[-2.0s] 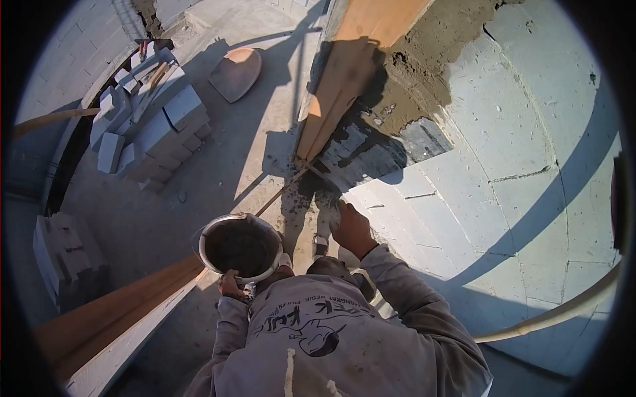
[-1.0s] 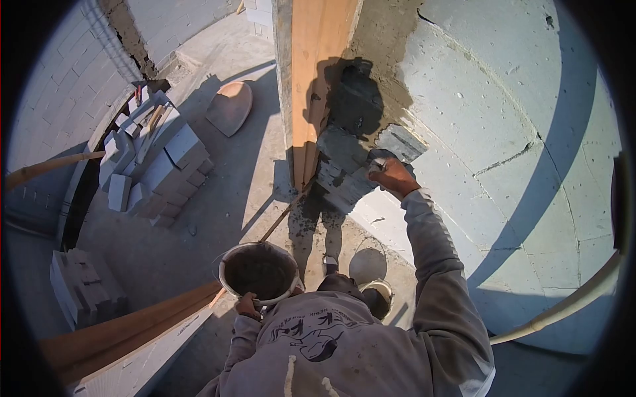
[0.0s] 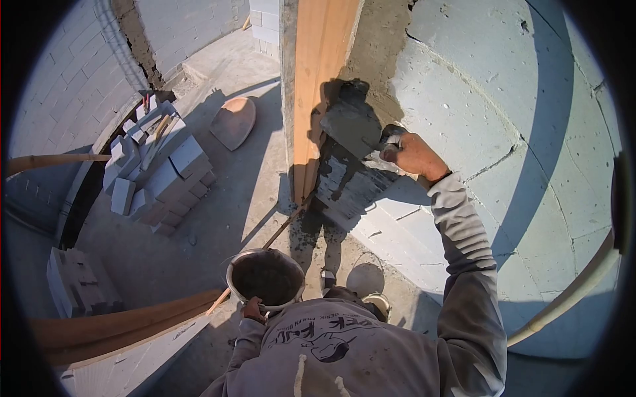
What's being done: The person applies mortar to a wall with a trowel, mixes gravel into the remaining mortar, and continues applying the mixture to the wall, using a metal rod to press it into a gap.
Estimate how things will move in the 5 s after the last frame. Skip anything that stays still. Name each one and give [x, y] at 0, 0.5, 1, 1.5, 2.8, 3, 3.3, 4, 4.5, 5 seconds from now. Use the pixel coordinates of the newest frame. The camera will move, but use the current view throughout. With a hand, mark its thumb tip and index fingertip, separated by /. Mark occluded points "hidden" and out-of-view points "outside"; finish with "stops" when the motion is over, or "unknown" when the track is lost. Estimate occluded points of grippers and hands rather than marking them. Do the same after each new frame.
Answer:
white mortar bucket: [265, 279] [269, 277] [274, 279] [270, 273] [266, 270] [274, 269] [298, 268] [348, 273] [330, 272] [331, 272]
wooden-handled trowel: [362, 135] [340, 193] [376, 142] [401, 106] [395, 129] [374, 189] [331, 276] [337, 289] stops
long metal rod: hidden hidden hidden hidden [401, 336] [401, 336] [401, 336] [401, 336] [401, 336] [395, 351]
left hand: [263, 305]/[259, 300] [261, 298]/[262, 301] [267, 300]/[267, 302] [259, 291]/[261, 293] [256, 289]/[254, 290] [263, 282]/[261, 285] [284, 280]/[281, 284] [334, 276]/[331, 277] [311, 268]/[306, 267] [306, 268]/[302, 266]
right hand: [383, 155]/[392, 150] [381, 219]/[379, 196] [400, 167]/[406, 169] [406, 159]/[414, 133] [377, 175]/[392, 161] [360, 232]/[374, 219] [336, 292]/[343, 286] [361, 358]/[362, 363] [352, 359]/[350, 362] [385, 356]/[386, 360]

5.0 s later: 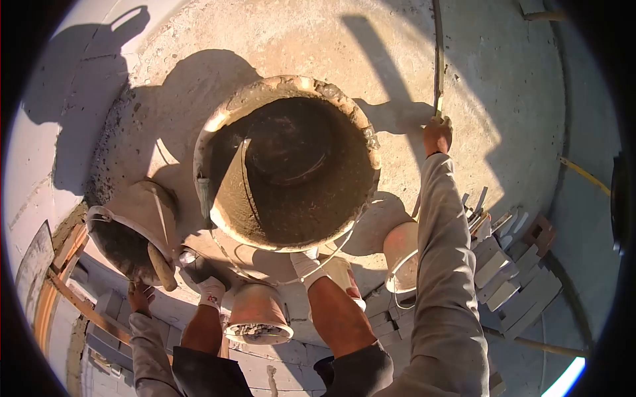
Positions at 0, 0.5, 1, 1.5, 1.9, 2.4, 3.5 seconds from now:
long metal rod: [438, 94] [429, 46] hidden hidden hidden hidden hidden
left hand: [137, 278]/[139, 275] [159, 307]/[154, 300] outside/[131, 386] unknown
right hand: [433, 119]/[443, 120] [429, 117]/[436, 104] unknown

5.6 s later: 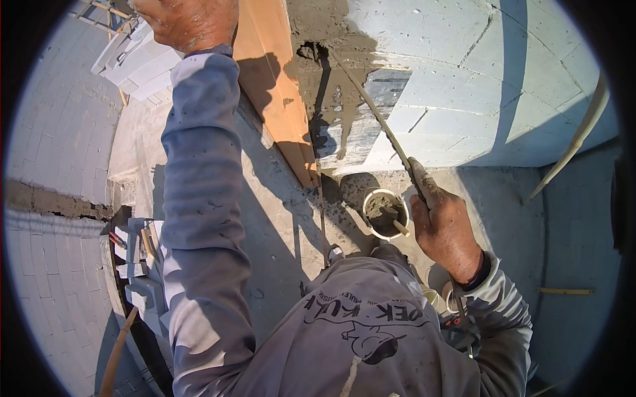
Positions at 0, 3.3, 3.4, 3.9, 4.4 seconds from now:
long metal rod: [404, 164] [392, 172] [395, 173] [419, 139] [451, 136]
right hand: [419, 200]/[417, 163] [380, 162]/[372, 150] [381, 163]/[372, 149] [429, 161]/[416, 138] [464, 155]/[456, 132]

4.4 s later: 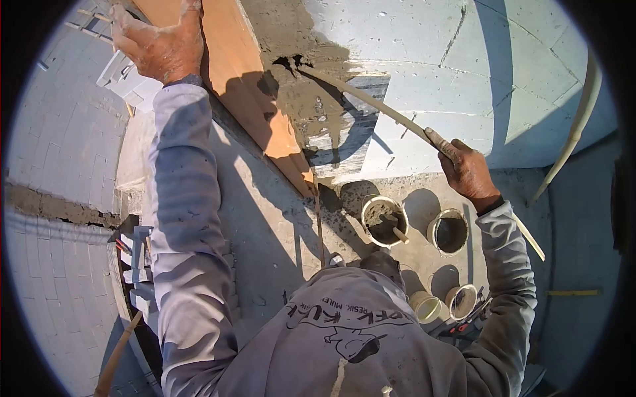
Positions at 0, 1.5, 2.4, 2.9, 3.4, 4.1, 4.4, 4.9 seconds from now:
long metal rod: [427, 138] [474, 91] [487, 94] [511, 95] [507, 90] [503, 117] [478, 114] [408, 175]
left hand: outside/[119, 15] [364, 279]/[367, 282] [397, 265]/[393, 263] [395, 269]/[388, 268] [392, 274]/[387, 272] [396, 277]/[394, 278] [403, 271]/[401, 271] [387, 245]/[380, 251]
right hand: [442, 157]/[431, 133] [451, 89]/[440, 73] [449, 87]/[437, 76] [469, 86]/[460, 74] [466, 82]/[455, 70] [456, 100]/[443, 90] [445, 105]/[431, 98] [420, 185]/[420, 182]

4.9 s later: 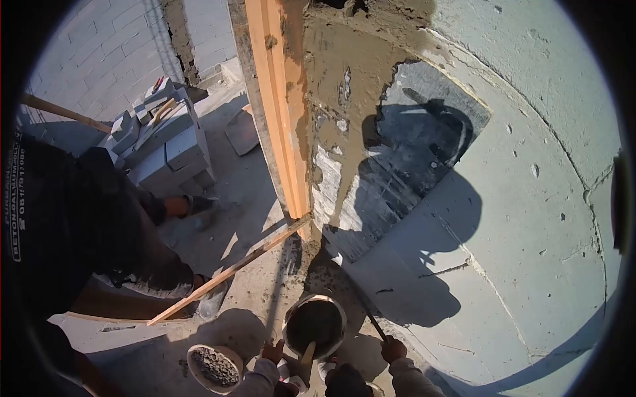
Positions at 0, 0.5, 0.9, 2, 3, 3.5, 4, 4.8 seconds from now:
white mortar bucket: [314, 328] [314, 328] [312, 324] [319, 322] outside outside outside [208, 393]
wooden-handled trowel: [310, 347] [310, 347] [310, 347] [322, 328] outside outside outside outside
long metal rod: [376, 323] [343, 314] [331, 337] stops
left hand: [284, 344]/[274, 340] [292, 337]/[280, 338] [291, 338]/[288, 341] [308, 331]/[300, 329] outside/[154, 396] outside outside outside
right hand: [381, 343]/[386, 340] [354, 332]/[360, 330] [310, 342]/[320, 342] [333, 334]/[335, 329] outside outside outside [421, 36]/[454, 53]

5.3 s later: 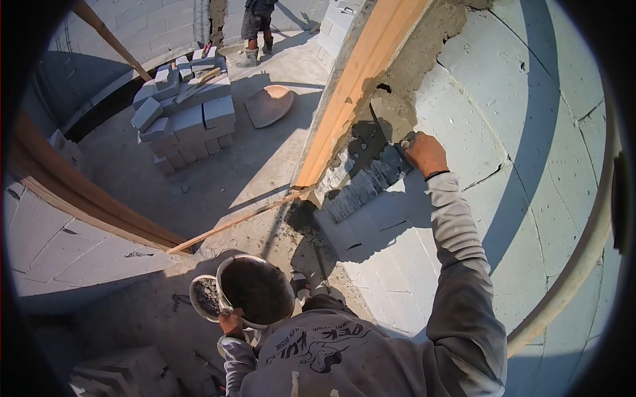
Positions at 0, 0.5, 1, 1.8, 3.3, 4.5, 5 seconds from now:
white mortar bucket: [254, 291] [229, 307] [243, 297] [257, 291] [270, 272] [240, 296] [253, 291]
wooden-handled trowel: [394, 121] [333, 182] [390, 145] [398, 131] [276, 272] [332, 243] [390, 114]
left hand: [240, 312]/[237, 311] [220, 328]/[220, 331] [235, 320]/[234, 322] [245, 312]/[245, 315] [251, 283]/[249, 276] [222, 312]/[222, 314] [238, 311]/[237, 313]
right hand: [411, 145]/[419, 144] [363, 212]/[373, 190] [406, 157]/[408, 167] [385, 162]/[394, 155] [294, 282]/[294, 277] [378, 254]/[376, 239] [405, 137]/[412, 137]

